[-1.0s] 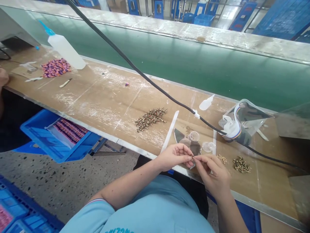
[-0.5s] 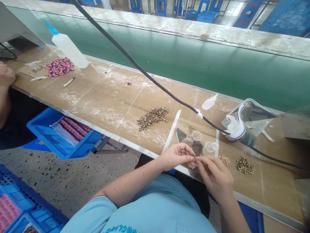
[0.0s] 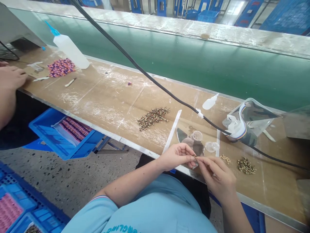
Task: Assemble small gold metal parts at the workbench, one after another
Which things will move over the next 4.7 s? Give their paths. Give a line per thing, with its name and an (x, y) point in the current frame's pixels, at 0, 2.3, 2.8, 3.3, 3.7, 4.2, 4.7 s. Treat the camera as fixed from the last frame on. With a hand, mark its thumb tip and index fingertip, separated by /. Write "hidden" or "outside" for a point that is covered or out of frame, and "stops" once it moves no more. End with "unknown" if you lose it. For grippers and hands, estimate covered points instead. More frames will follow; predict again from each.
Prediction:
left hand: (199, 158)/(193, 156) (198, 160)/(194, 158) (165, 119)/(167, 121) (165, 120)/(168, 123) (186, 135)/(185, 135) (190, 141)/(187, 138) (191, 142)/(185, 140)

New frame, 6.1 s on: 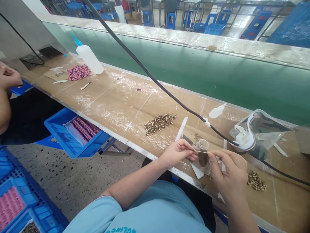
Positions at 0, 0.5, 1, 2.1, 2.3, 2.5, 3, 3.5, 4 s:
small gold metal part: (194, 151) (194, 152) (196, 151) (196, 153) (196, 154) (196, 154) (196, 154) (200, 161) (201, 163)
thin applicator stick: (203, 152) (210, 149) (228, 159) hidden hidden hidden hidden hidden hidden
left hand: (197, 152)/(191, 150) (197, 152)/(191, 150) (198, 152)/(191, 151) (199, 155)/(193, 152) (199, 155)/(193, 152) (199, 154)/(193, 152) (199, 154)/(192, 152) (205, 162)/(197, 160) (205, 163)/(197, 160)
right hand: (211, 154)/(210, 155) (214, 149)/(214, 149) (233, 163)/(230, 162) (240, 179)/(235, 179) (241, 180)/(236, 180) (242, 180)/(239, 181) (239, 180)/(235, 179) (238, 176)/(235, 177) (243, 181)/(239, 181)

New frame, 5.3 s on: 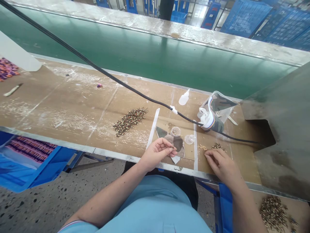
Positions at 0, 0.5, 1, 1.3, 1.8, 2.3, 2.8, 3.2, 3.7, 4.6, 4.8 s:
left hand: (176, 148)/(171, 147) (176, 147)/(171, 147) (176, 147)/(170, 147) (177, 147)/(171, 147) (177, 148)/(172, 148) (178, 150)/(173, 150) (178, 150)/(173, 149) (179, 151)/(174, 150) stops
right hand: (207, 155)/(205, 156) (180, 152)/(178, 150) (181, 153)/(178, 150) (181, 153)/(177, 151) (181, 152)/(178, 150) (181, 153)/(179, 151) (181, 154)/(179, 152) stops

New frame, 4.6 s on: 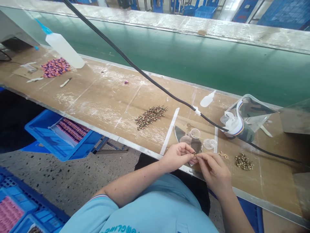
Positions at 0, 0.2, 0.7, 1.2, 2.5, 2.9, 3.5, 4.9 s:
small gold metal part: (195, 155) (195, 155) (196, 155) (195, 155) (220, 155) hidden hidden hidden
left hand: (200, 156)/(193, 154) (200, 156)/(193, 153) (199, 155)/(193, 153) (197, 155)/(192, 154) (198, 156)/(193, 155) (191, 152)/(187, 152) (150, 124)/(153, 124) (157, 119)/(155, 122)
right hand: (200, 158)/(196, 156) (200, 158)/(197, 157) (200, 158)/(198, 157) (198, 159)/(196, 156) (223, 160)/(222, 159) unknown

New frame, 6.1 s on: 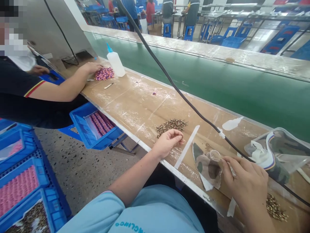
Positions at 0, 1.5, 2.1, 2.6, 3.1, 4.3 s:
small gold metal part: (183, 137) (204, 161) stops
thin applicator stick: (219, 158) (211, 163) (219, 162) (219, 158) (215, 163) (238, 177)
left hand: (184, 136)/(181, 136) (208, 161)/(202, 159) stops
right hand: (223, 158)/(223, 159) (219, 166)/(217, 165) (229, 165)/(229, 164) (222, 158)/(222, 159) (224, 166)/(223, 165) (242, 180)/(238, 179)

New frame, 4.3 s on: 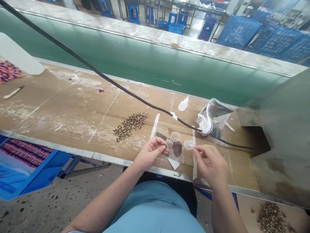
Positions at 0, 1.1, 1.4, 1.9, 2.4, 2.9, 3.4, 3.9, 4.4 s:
small gold metal part: (166, 146) (171, 154) (172, 155) (172, 154) (171, 155) (172, 155) (171, 153) stops
left hand: (168, 146)/(164, 145) (173, 153)/(170, 153) (173, 153)/(170, 153) (174, 153)/(170, 153) (173, 154)/(170, 153) (174, 155)/(171, 154) (173, 153)/(170, 153) stops
right hand: (195, 149)/(193, 149) (205, 156)/(204, 158) (205, 156)/(203, 157) (205, 157)/(204, 158) (180, 157)/(178, 158) (177, 158)/(174, 157) (176, 160)/(171, 154) stops

